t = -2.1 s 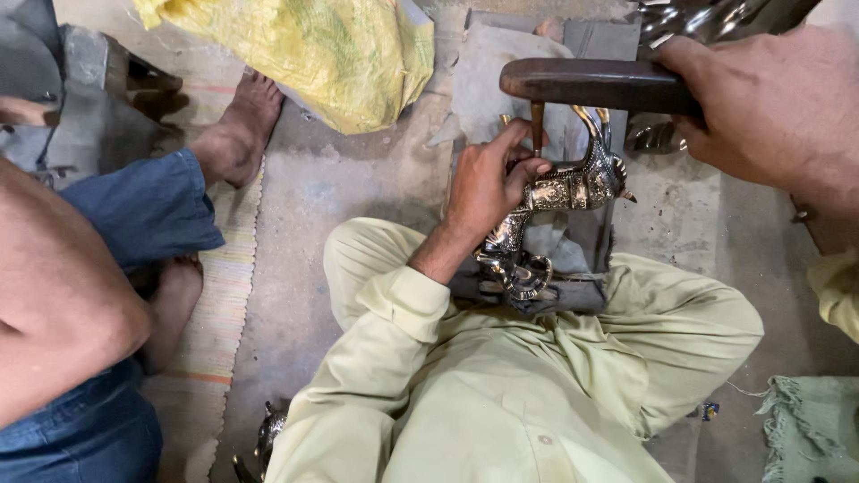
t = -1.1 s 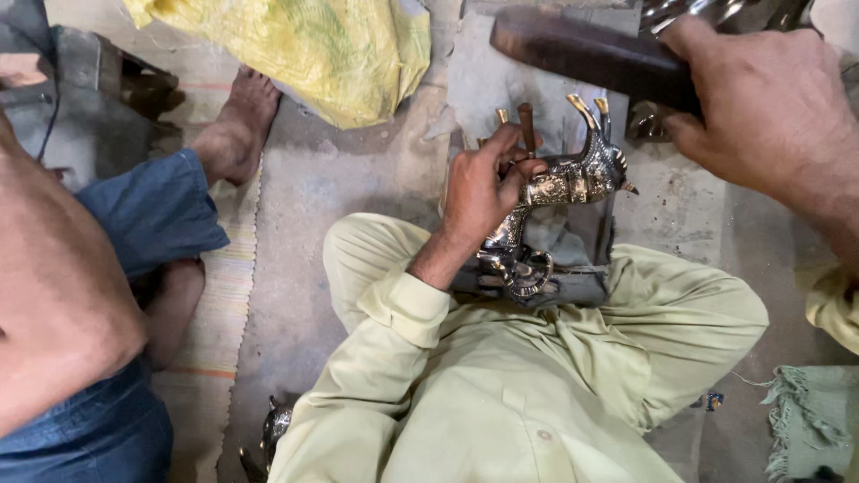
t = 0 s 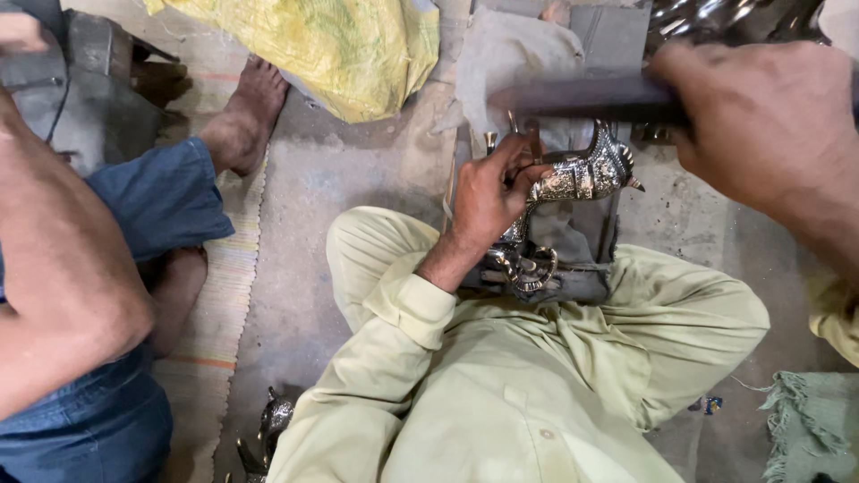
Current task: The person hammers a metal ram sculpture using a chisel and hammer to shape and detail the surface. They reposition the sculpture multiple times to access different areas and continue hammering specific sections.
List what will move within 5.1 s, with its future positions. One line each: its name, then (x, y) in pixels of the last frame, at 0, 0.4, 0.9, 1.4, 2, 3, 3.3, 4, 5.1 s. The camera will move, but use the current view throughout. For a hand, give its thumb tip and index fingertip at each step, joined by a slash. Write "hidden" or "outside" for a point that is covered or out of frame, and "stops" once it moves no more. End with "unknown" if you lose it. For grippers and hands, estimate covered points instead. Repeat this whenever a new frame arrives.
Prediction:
small brown-handled chisel: (532, 144) (532, 147) (530, 159) (526, 171) (524, 177) (535, 182) (502, 145) (535, 130) (520, 138)
dark wooden bar hammer: (644, 97) (651, 92) (649, 119) (656, 129) (661, 141) (685, 140) (681, 150) (660, 96) (634, 89)
left hand: (540, 167)/(530, 144) (544, 170)/(529, 156) (543, 175)/(531, 156) (540, 182)/(536, 173) (541, 185)/(530, 175) (538, 194)/(534, 181) (526, 160)/(512, 147) (536, 161)/(526, 135) (531, 163)/(515, 139)
right hand: (679, 129)/(679, 84) (677, 128)/(681, 74) (692, 134)/(688, 93) (698, 148)/(691, 99) (726, 147)/(705, 108) (709, 163)/(709, 125) (689, 203)/(712, 153) (704, 135)/(702, 80) (653, 104)/(640, 60)

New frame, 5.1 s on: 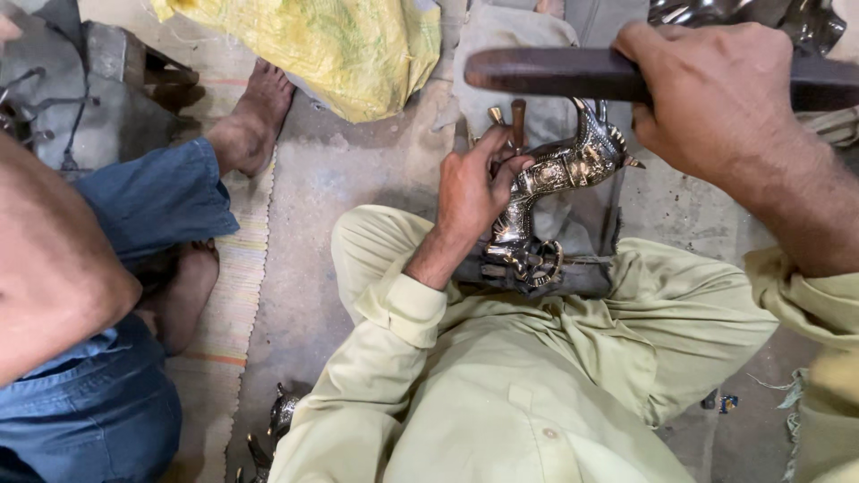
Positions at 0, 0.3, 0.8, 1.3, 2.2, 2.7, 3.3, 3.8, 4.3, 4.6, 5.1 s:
small brown-handled chisel: (518, 130) (514, 134) (512, 137) (513, 137) (524, 156) (531, 158) (535, 133) (566, 183) (571, 187) (569, 189) (563, 192)
dark wooden bar hammer: (628, 75) (619, 56) (620, 88) (618, 82) (646, 109) (647, 107) (665, 213) (726, 249) (687, 242) (701, 251) (664, 250)
left hand: (529, 155)/(512, 132) (528, 160)/(511, 144) (530, 160)/(515, 141) (528, 162)/(508, 146) (531, 172)/(518, 156) (531, 176)/(524, 158) (537, 172)/(539, 140) (547, 194)/(581, 164) (539, 193)/(572, 175) (541, 198)/(572, 176) (539, 199)/(560, 180)
right hand: (648, 89)/(633, 46) (636, 96)/(638, 47) (647, 114)/(645, 72) (650, 105)/(648, 63) (702, 123)/(683, 78) (693, 129)/(678, 84) (639, 257)/(642, 223) (672, 248)/(711, 235) (679, 256)/(709, 240) (671, 254)/(709, 240) (665, 279)/(685, 245)

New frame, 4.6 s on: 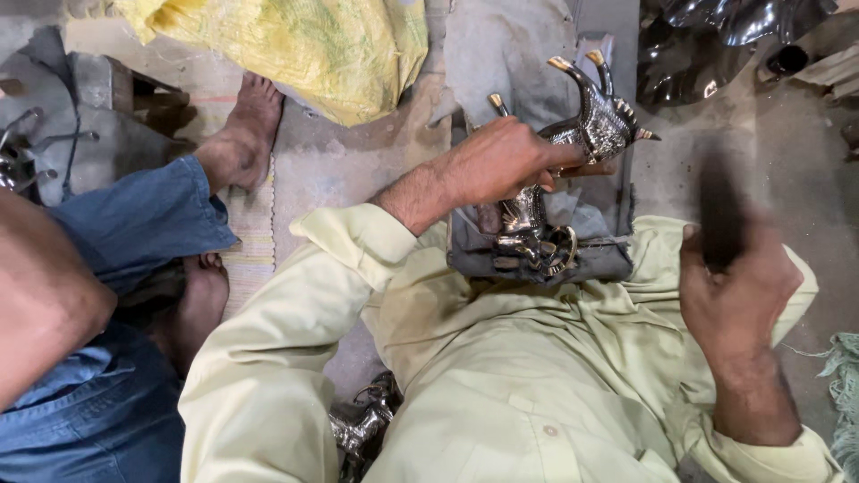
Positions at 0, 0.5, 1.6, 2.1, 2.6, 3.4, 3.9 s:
engraved metal ram sculpture: (556, 150) (556, 150) (556, 150) (552, 155) (540, 162) (545, 153) (545, 155)
small brown-handled chisel: (574, 170) (568, 174) (550, 183) (488, 117) (501, 151) (556, 168) (565, 170)
dark wooden bar hammer: (721, 221) (681, 224) (668, 221) (636, 242) (640, 231) (654, 238) (701, 205)
left hand: (546, 182)/(576, 157) (543, 184)/(564, 162) (528, 181)/(560, 171) (486, 152)/(488, 125) (468, 174)/(489, 148) (539, 192)/(556, 161) (540, 187)/(557, 160)
right hand: (688, 228)/(728, 209) (684, 255)/(703, 217) (695, 244)/(694, 210) (584, 269)/(601, 246) (582, 249)/(596, 247) (627, 266)/(645, 240) (688, 230)/(724, 194)

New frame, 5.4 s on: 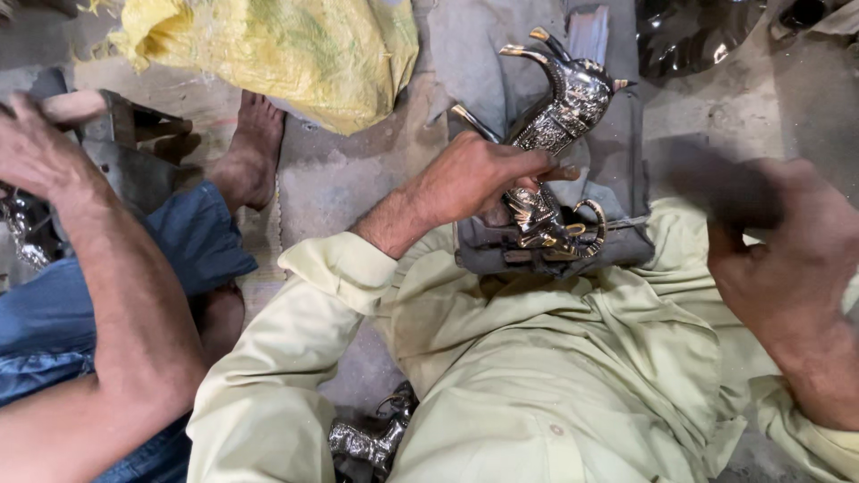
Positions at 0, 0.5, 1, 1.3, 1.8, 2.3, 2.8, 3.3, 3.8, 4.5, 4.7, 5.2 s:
small brown-handled chisel: (550, 174) (543, 177) (530, 180) (531, 185) (519, 194) (491, 161) (577, 131) (585, 151) (591, 147) (583, 153) stops
dark wooden bar hammer: (735, 190) (692, 189) (680, 192) (738, 204) (669, 205) (798, 195) (676, 216) (712, 175) (727, 167) (704, 178) (702, 178) (719, 175)
left hand: (525, 188)/(546, 165) (520, 188)/(543, 166) (506, 196)/(533, 167) (504, 195)/(531, 167) (497, 201)/(528, 175) (494, 177)/(512, 159) (563, 165)/(574, 124) (562, 175)/(580, 137) (568, 170)/(583, 136) (562, 175)/(578, 146) (555, 176)/(573, 150) (559, 179)/(569, 149)
right hand: (721, 216)/(731, 185) (724, 208)/(729, 183) (716, 206)/(724, 184) (717, 203)/(717, 191) (720, 212)/(711, 183) (709, 210)/(748, 181) (653, 239)/(649, 213) (718, 193)/(752, 155) (718, 193)/(744, 159) (707, 188)/(731, 170) (703, 187)/(728, 171) (701, 188)/(732, 165)

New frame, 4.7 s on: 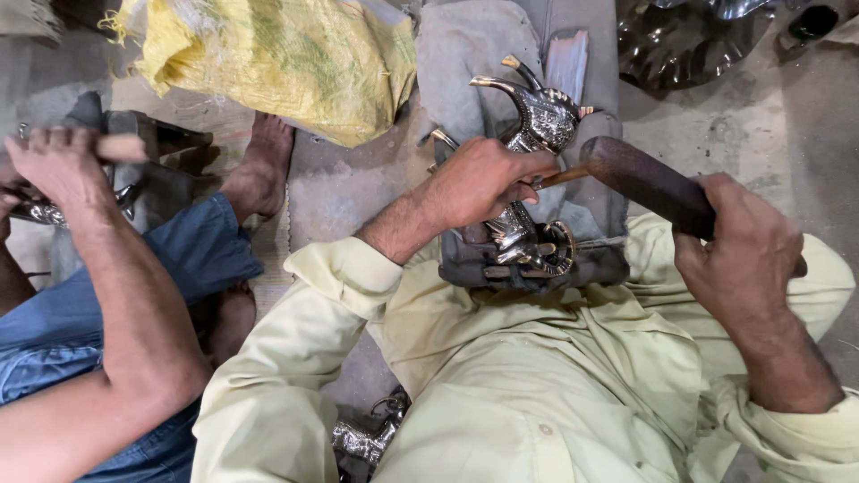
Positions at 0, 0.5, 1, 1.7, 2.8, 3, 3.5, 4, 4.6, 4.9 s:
small brown-handled chisel: (556, 178) (556, 175) (542, 178) (541, 187) (534, 189) (531, 196) (520, 195) (519, 201) stops
dark wooden bar hammer: (678, 200) (693, 198) (731, 182) (695, 199) (666, 201) (672, 199) (701, 198) (663, 204) (650, 209) (657, 202)
left hand: (531, 197)/(548, 172) (534, 199)/(544, 171) (515, 197)/(533, 174) (501, 200)/(530, 181) (504, 206)/(522, 186) (493, 208)/(522, 191) (492, 212)/(525, 185) (492, 216)/(520, 193) (489, 211)/(514, 195) (486, 211)/(512, 196)
right hand: (679, 209)/(702, 194) (676, 210)/(706, 189) (683, 195)/(721, 180) (683, 212)/(697, 192) (685, 220)/(698, 190) (685, 224)/(696, 197) (689, 212)/(694, 183) (685, 216)/(691, 188) (684, 222)/(688, 192) (674, 214)/(686, 184)

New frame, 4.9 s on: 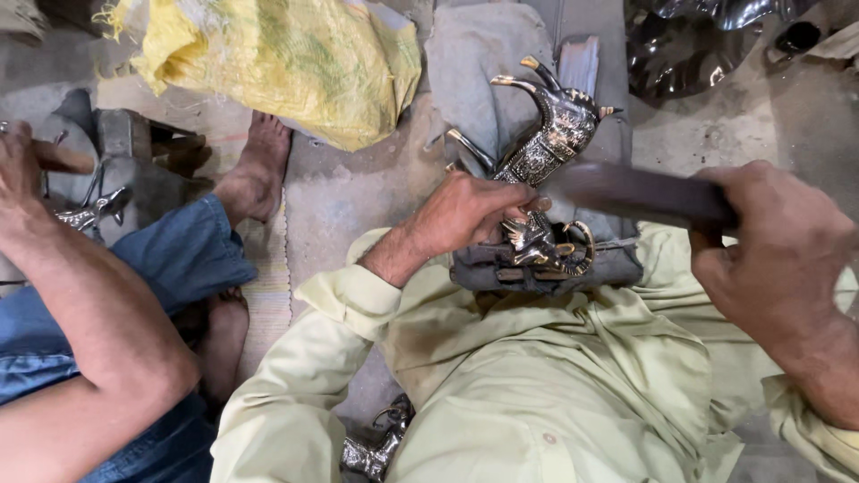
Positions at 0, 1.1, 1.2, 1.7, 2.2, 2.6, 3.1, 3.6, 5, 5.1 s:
small brown-handled chisel: (529, 205) (511, 209) (481, 179) (429, 192) (504, 96) (508, 92) (518, 95) (515, 105) (526, 118) (527, 123)
dark wooden bar hammer: (678, 201) (665, 203) (686, 207) (616, 248) (663, 222) (683, 81) outside outside (648, 19) (653, 7)
left hand: (500, 213)/(528, 197) (497, 214)/(521, 191) (485, 194)/(498, 183) (447, 209)/(440, 192) (534, 118)/(516, 97) (535, 114)/(517, 93) (540, 118)/(516, 100) (536, 124)/(513, 109) (549, 132)/(525, 129) (550, 128)/(525, 137)
right hand: (695, 213)/(708, 183) (715, 233)/(703, 202) (704, 231)/(708, 200) (581, 269)/(591, 259) (640, 240)/(633, 218) (659, 122)/(672, 73) (682, 11)/outside outside (701, 18)/outside (696, 25)/outside

